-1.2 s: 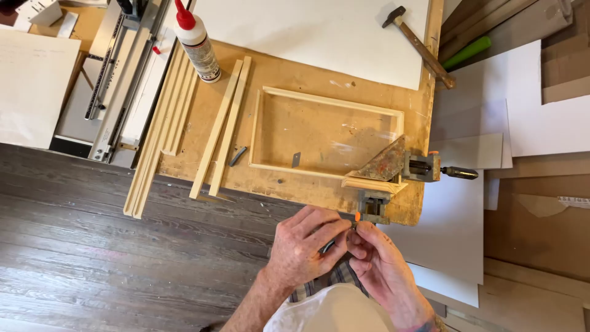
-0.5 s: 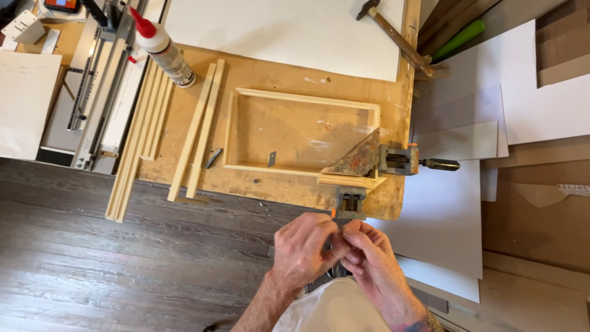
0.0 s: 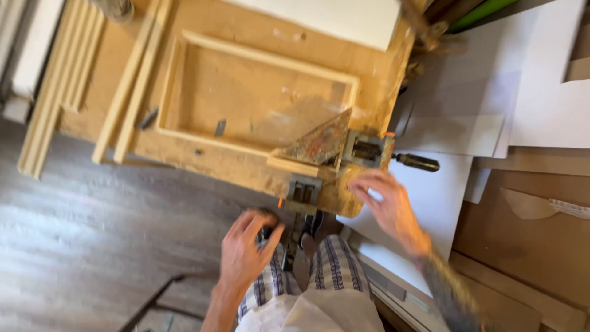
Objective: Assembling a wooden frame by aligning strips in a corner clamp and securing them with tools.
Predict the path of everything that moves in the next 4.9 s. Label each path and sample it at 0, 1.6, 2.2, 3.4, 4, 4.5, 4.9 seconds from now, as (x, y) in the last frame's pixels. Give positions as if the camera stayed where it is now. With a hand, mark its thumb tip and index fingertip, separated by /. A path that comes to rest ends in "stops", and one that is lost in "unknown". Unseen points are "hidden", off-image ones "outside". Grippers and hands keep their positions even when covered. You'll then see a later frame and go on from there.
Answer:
wooden-handled hammer: (412, 17) hidden (443, 168) (381, 211) (383, 212) (376, 210) (376, 209)
left hand: (281, 227)/(272, 228) (334, 171)/(330, 172) (331, 177)/(329, 177) (327, 177)/(330, 177) (329, 176)/(332, 175) stops

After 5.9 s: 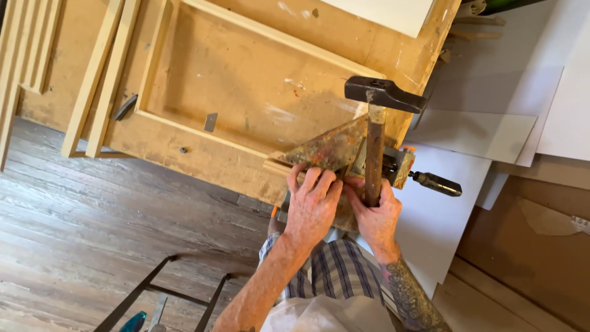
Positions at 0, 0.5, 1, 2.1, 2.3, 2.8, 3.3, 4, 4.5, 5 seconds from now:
wooden-handled hammer: (375, 138) (381, 142) (382, 139) (373, 136) (369, 140) (375, 146) (388, 235) (381, 228) (385, 230) (409, 238)
right hand: (341, 185)/(358, 185) (343, 187)/(358, 186) (343, 187)/(358, 184) (343, 187)/(357, 184) (343, 186)/(357, 184) (354, 195)/(364, 194) (406, 289)/(411, 259) (399, 286)/(405, 254) (400, 288)/(406, 256) (424, 304)/(429, 273)

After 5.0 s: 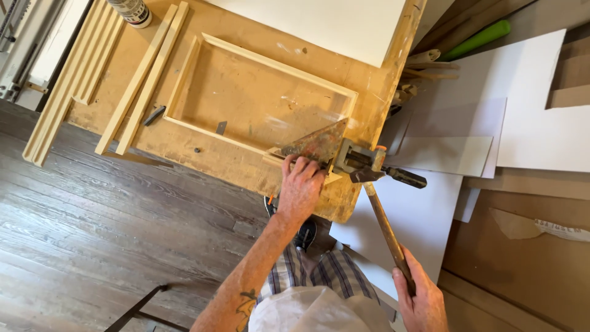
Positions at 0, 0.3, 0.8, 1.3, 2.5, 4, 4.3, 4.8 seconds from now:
wooden-handled hammer: (383, 219) (406, 223) (401, 211) (375, 204) (358, 201) (417, 148) (389, 57) (382, 54)
left hand: (321, 179)/(323, 172) (335, 190)/(329, 139) (327, 183)/(328, 134) (326, 184)/(329, 134) (326, 184)/(327, 134) (323, 187)/(330, 156) (324, 174)/(330, 166) (300, 213)/(288, 210)
right hand: (398, 274)/(401, 249) (415, 281)/(420, 253) (405, 270)/(402, 258) (381, 254)/(381, 254) (380, 251)/(385, 251) (430, 193)/(423, 194) (404, 93)/(414, 87) (402, 135)/(401, 129)

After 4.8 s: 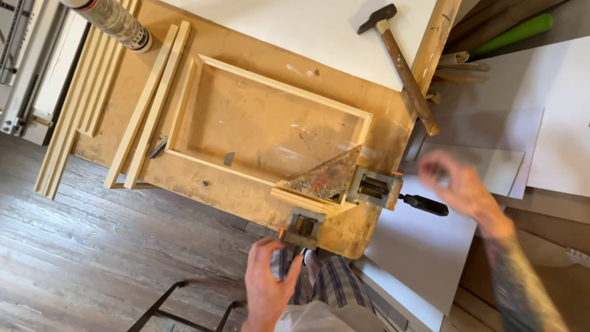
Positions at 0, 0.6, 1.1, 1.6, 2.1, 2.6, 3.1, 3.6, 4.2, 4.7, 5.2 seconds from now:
short wooden spacer strip: (312, 203) (312, 203) (312, 203) (312, 203) (312, 203) (312, 203) (312, 203) (312, 203) (312, 203) (312, 203) (295, 204)
black clamp screw handle: (427, 205) (415, 204) (417, 207) (426, 209) (428, 212) (427, 210) (426, 210) (425, 214) (431, 214) (411, 214) (420, 221)
black clamp screw handle: hidden (289, 265) (285, 288) (283, 279) (279, 282) (282, 283) hidden hidden hidden (281, 284) (281, 284)
left hand: (307, 253)/(295, 245) (301, 268)/(293, 275) (306, 277)/(286, 294) (284, 282)/(286, 277) (290, 286)/(278, 279) (275, 269)/(288, 280) (327, 211)/(283, 183) (329, 214)/(278, 187) (326, 214)/(285, 187) (292, 279)/(278, 274) (282, 273)/(284, 294)
right hand: (422, 171)/(421, 162) (410, 209)/(422, 214) (408, 211)/(418, 205) (431, 215)/(433, 222) (436, 202)/(424, 220) (429, 222)/(437, 210) (428, 211)/(429, 212) (434, 205)/(428, 216) (422, 221)/(430, 210) (383, 216)/(391, 202) (309, 218)/(316, 208)

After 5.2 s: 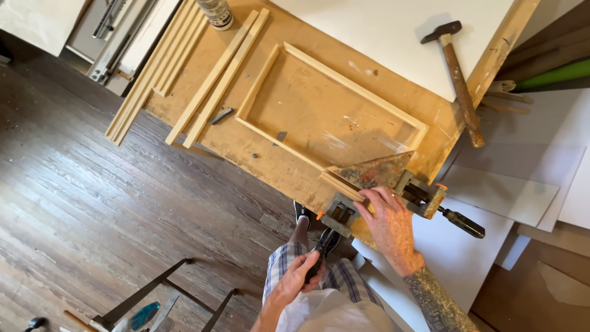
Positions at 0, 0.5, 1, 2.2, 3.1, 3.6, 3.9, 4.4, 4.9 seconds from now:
rectangular wooden frame: (330, 121) (330, 121) (330, 121) (333, 118) (409, 100) (331, 109) (329, 114) (325, 118) (332, 114)
paint-stained triangular block: (376, 172) (376, 172) (390, 164) (325, 115) stops
short wooden spacer strip: (347, 187) (331, 181) (328, 191) stops
left hand: (319, 252)/(317, 274) (321, 253)/(321, 264) (381, 189)/(385, 145) (298, 147)/(292, 150) (407, 9)/outside (361, 78)/(369, 81) (357, 85)/(361, 88) (356, 84)/(363, 85) (353, 95)/(352, 85)
right hand: (355, 204)/(363, 195) (343, 196)/(352, 185) (444, 211)/(461, 197) (404, 114)/(399, 103) (329, 180)/(331, 168) (271, 128)/(268, 124) (274, 128)/(271, 127) (263, 136)/(259, 131) (363, 197)/(363, 190)

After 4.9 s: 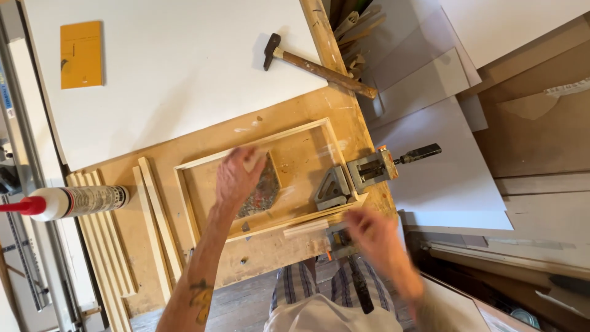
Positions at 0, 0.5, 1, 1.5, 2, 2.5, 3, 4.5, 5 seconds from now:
paint-stained triangular block: (263, 192) (328, 179) (336, 178) (339, 180) (338, 181) (333, 198) (326, 200) (335, 186) (335, 186)
short wooden spacer strip: (315, 225) (315, 225) (315, 225) (315, 225) (315, 225) (315, 225) (315, 225) (341, 214) (347, 213)
left hand: (263, 157)/(256, 150) (325, 179)/(315, 161) (335, 176)/(326, 158) (338, 179)/(329, 163) (340, 185)/(331, 163) (292, 249)/(287, 223) (282, 237)/(287, 227) (329, 230)/(337, 219) (347, 223)/(348, 218)
right hand: (343, 225)/(338, 219) (334, 149)/(335, 133) (342, 146)/(336, 133) (341, 145)/(338, 134) (343, 145)/(337, 134) (339, 202)/(326, 180) (330, 211)/(317, 188) (360, 299)/(371, 280) (366, 291)/(351, 293)

